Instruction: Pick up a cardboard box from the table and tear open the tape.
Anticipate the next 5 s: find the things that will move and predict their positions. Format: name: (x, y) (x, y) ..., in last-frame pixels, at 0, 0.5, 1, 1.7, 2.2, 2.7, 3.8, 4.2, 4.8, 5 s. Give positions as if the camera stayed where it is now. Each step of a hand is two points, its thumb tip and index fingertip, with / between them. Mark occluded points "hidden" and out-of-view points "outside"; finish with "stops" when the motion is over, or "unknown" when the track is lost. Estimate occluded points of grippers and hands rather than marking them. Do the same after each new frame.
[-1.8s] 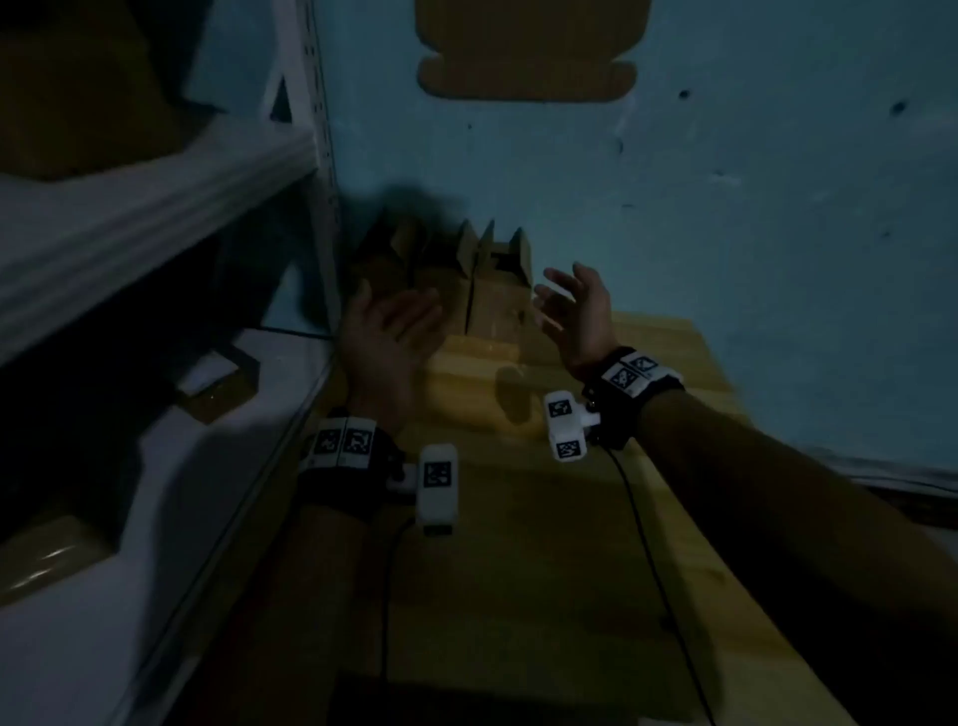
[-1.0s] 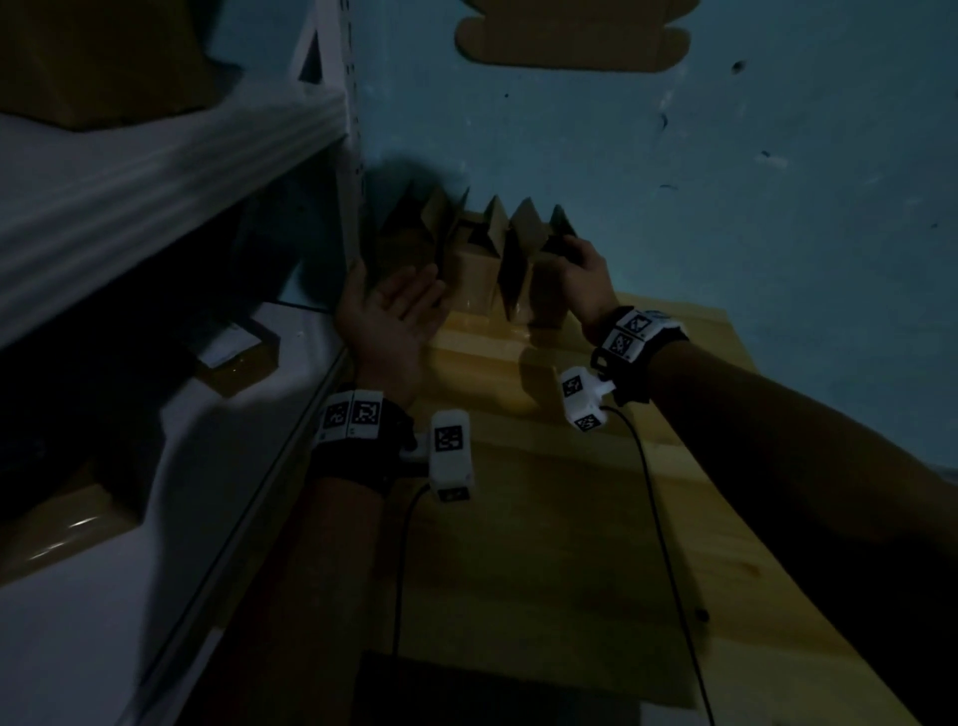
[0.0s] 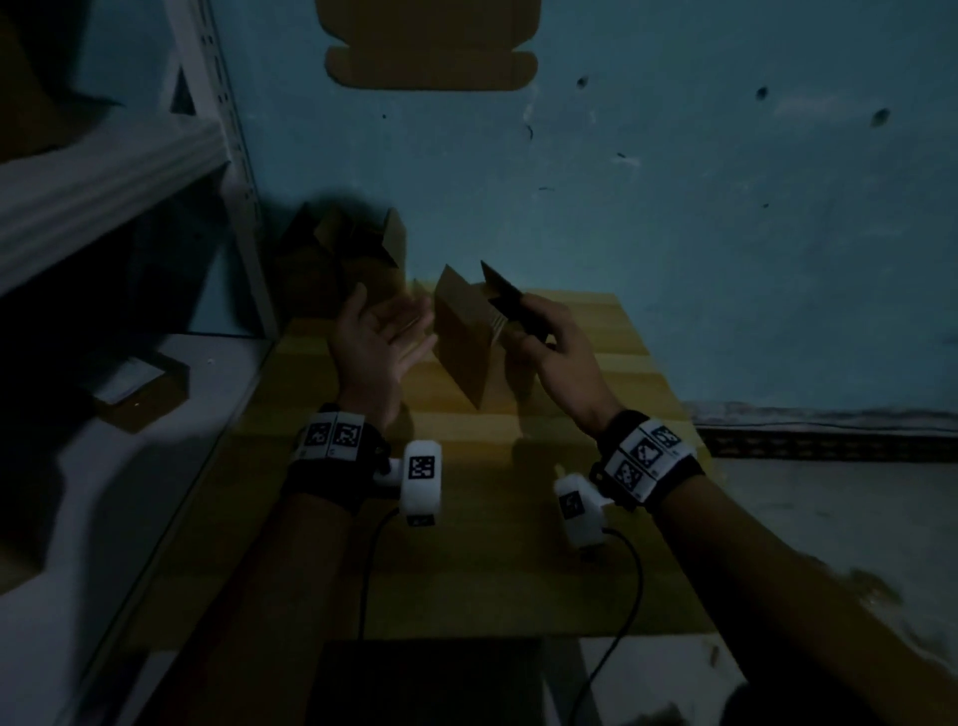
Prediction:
small brown cardboard box: (484, 338) (480, 345) (482, 344) (473, 350) (483, 327) (507, 321) (495, 321) (489, 334) (484, 339) (477, 337)
left hand: (366, 293)/(412, 302) (387, 292)/(427, 307) (392, 301)/(414, 309) (408, 318)/(419, 322) (419, 330)/(411, 297) (493, 347)/(487, 328) (461, 327)/(450, 326) (463, 354)/(455, 335) (470, 343)/(456, 328) (463, 341)/(462, 340)
right hand: (518, 333)/(520, 302) (505, 353)/(502, 316) (532, 352)/(533, 314) (534, 354)/(528, 363) (525, 326)/(512, 315) (528, 343)/(531, 313) (534, 339)/(545, 302) (517, 362)/(523, 322) (515, 371)/(518, 322) (511, 369)/(518, 319)

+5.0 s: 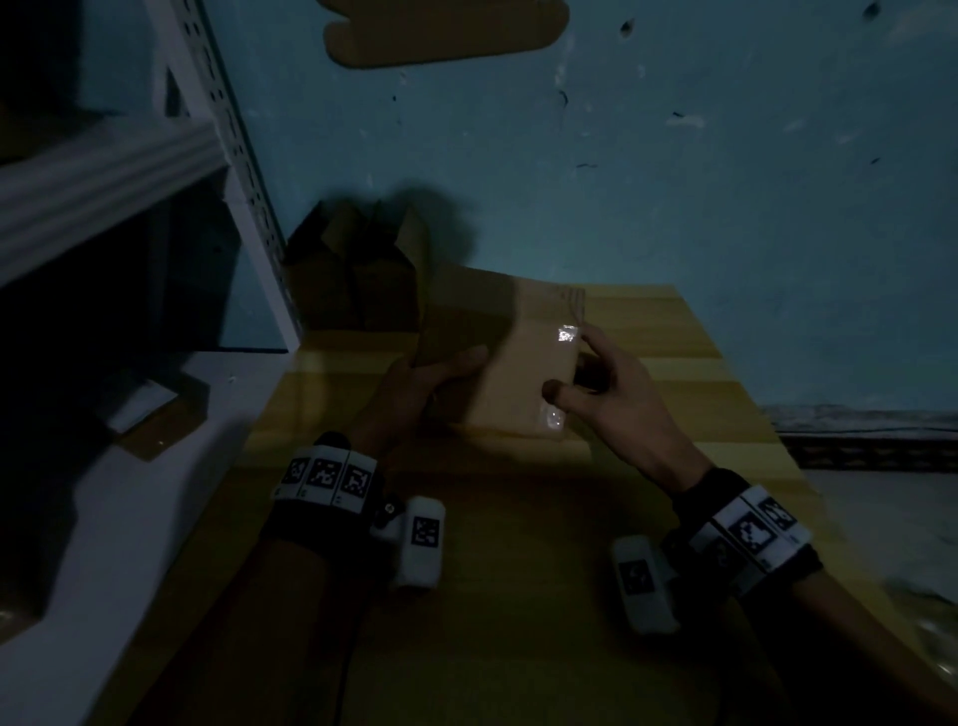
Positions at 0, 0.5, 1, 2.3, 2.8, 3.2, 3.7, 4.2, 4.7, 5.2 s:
left hand: (481, 356)/(483, 354) (490, 361)/(484, 348) (498, 363)/(471, 340) (517, 361)/(468, 331) (515, 371)/(480, 335) (490, 369)/(463, 340) (496, 369)/(471, 341) (516, 368)/(465, 330) (508, 372)/(477, 339) (484, 373)/(471, 362)
right hand: (543, 388)/(551, 325) (547, 393)/(553, 334) (545, 387)/(555, 325) (568, 373)/(571, 387) (564, 372)/(570, 386) (577, 367)/(575, 378) (561, 367)/(577, 381) (572, 370)/(572, 387) (565, 369)/(574, 391) (567, 372)/(577, 403)

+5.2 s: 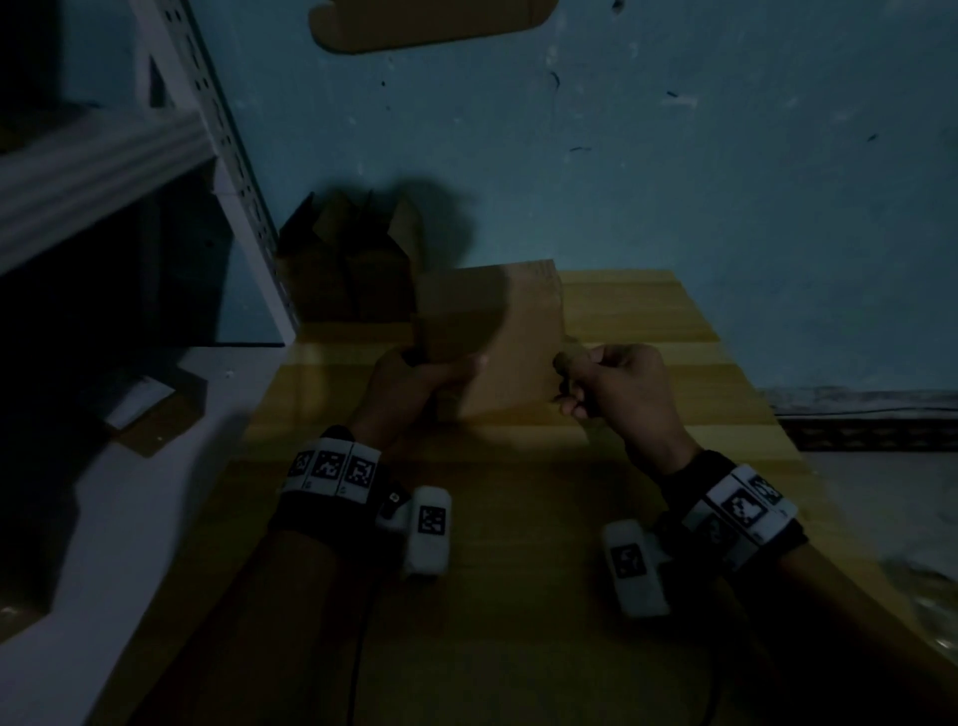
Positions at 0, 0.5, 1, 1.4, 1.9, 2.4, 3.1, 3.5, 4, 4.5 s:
small brown cardboard box: (491, 338) (490, 339) (493, 343) (484, 334) (472, 326) (456, 303) (454, 303) (432, 292) (509, 342) (524, 346)
left hand: (479, 361)/(466, 351) (483, 362)/(467, 349) (488, 371)/(475, 349) (472, 360)/(481, 359) (452, 350)/(471, 346) (442, 332)/(465, 322) (425, 312)/(447, 321) (400, 304)/(433, 309) (441, 324)/(494, 341) (447, 336)/(501, 347)
right hand: (563, 358)/(574, 389) (562, 332)/(566, 374) (560, 356)/(572, 383) (569, 351)/(581, 381) (580, 348)/(587, 378) (591, 328)/(584, 338) (587, 328)/(579, 342) (630, 305)/(587, 342) (582, 341)/(568, 291) (597, 337)/(588, 280)

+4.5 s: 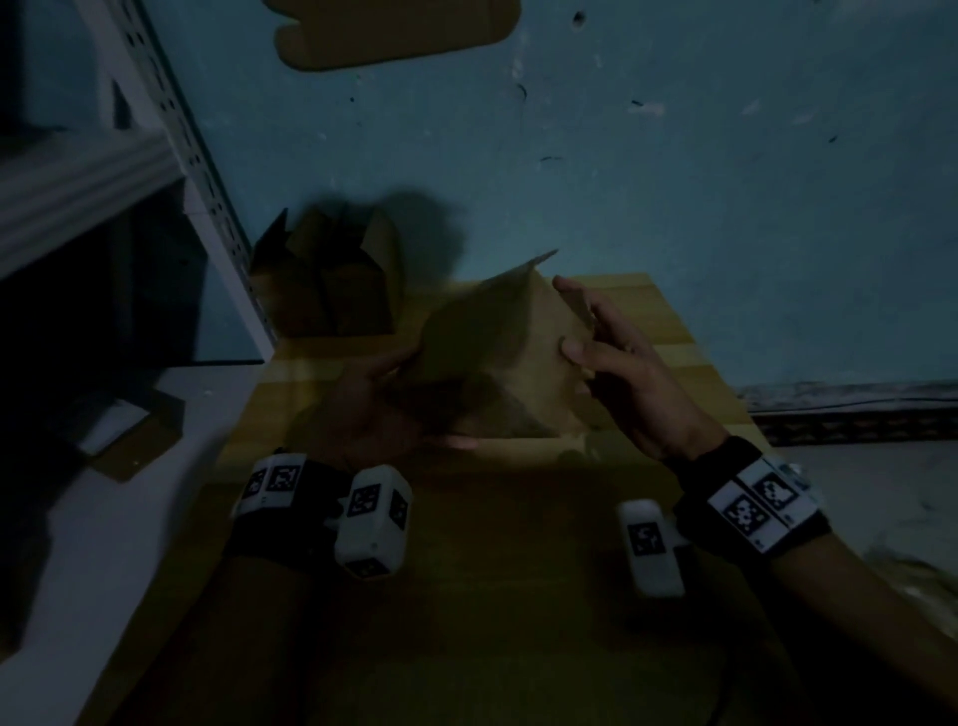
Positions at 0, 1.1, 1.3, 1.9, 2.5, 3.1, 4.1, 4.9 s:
small brown cardboard box: (495, 356) (541, 327) (559, 311) (537, 343) (531, 345) (527, 345) (523, 350) (531, 335)
left hand: (419, 349)/(473, 358) (424, 338)/(458, 357) (464, 347)/(461, 314) (506, 374)/(497, 346) (503, 385)/(498, 354) (511, 372)/(497, 346) (479, 375)/(474, 388) (493, 372)/(481, 369)
right hand: (565, 345)/(556, 288) (573, 330)/(561, 319) (582, 321)/(577, 311) (544, 345)/(546, 328) (541, 345)/(540, 333) (539, 346)/(537, 330) (520, 357)/(526, 341) (545, 346)/(538, 333)

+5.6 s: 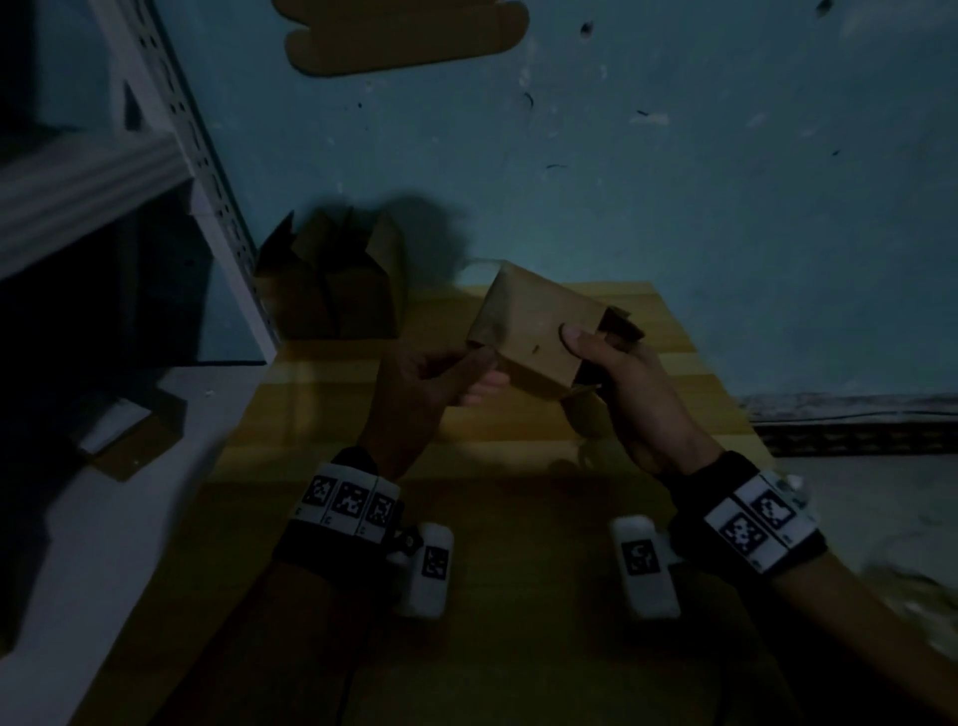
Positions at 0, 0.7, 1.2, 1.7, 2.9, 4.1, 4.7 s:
small brown cardboard box: (545, 329) (545, 329) (543, 339) (543, 341) (531, 348) (556, 351) (539, 356)
left hand: (488, 353)/(491, 358) (485, 363)/(481, 353) (470, 373)/(466, 370) (473, 392)/(458, 361) (475, 363)/(460, 370) (436, 379)/(428, 361) (493, 356)/(481, 334)
right hand: (570, 333)/(556, 324) (569, 331)/(554, 326) (576, 332)/(563, 355) (574, 328)/(561, 354) (555, 348)/(555, 355) (591, 341)/(588, 370) (566, 349)/(571, 366)

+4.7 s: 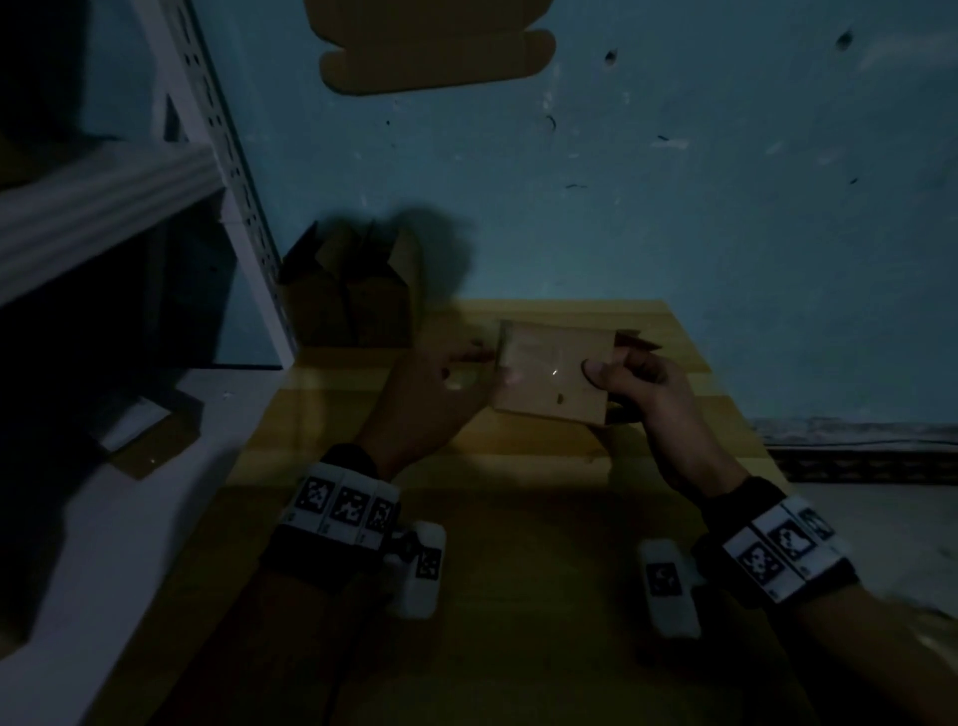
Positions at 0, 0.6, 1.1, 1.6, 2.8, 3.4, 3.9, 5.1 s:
small brown cardboard box: (558, 373) (536, 380) (531, 386) (549, 378) (557, 387) (560, 387) (557, 382) (553, 384)
left hand: (514, 371)/(501, 349) (521, 370)/(467, 305) (489, 334)/(470, 357) (472, 343)/(470, 354) (545, 384)/(537, 392) (523, 358)/(530, 372) (578, 433)/(521, 336) (528, 370)/(496, 400)
right hand: (585, 367)/(588, 383) (563, 377)/(580, 386) (558, 385)/(567, 393) (584, 367)/(568, 360) (571, 359)/(550, 386) (587, 364)/(568, 386) (581, 352)/(565, 375) (581, 356)/(556, 372)

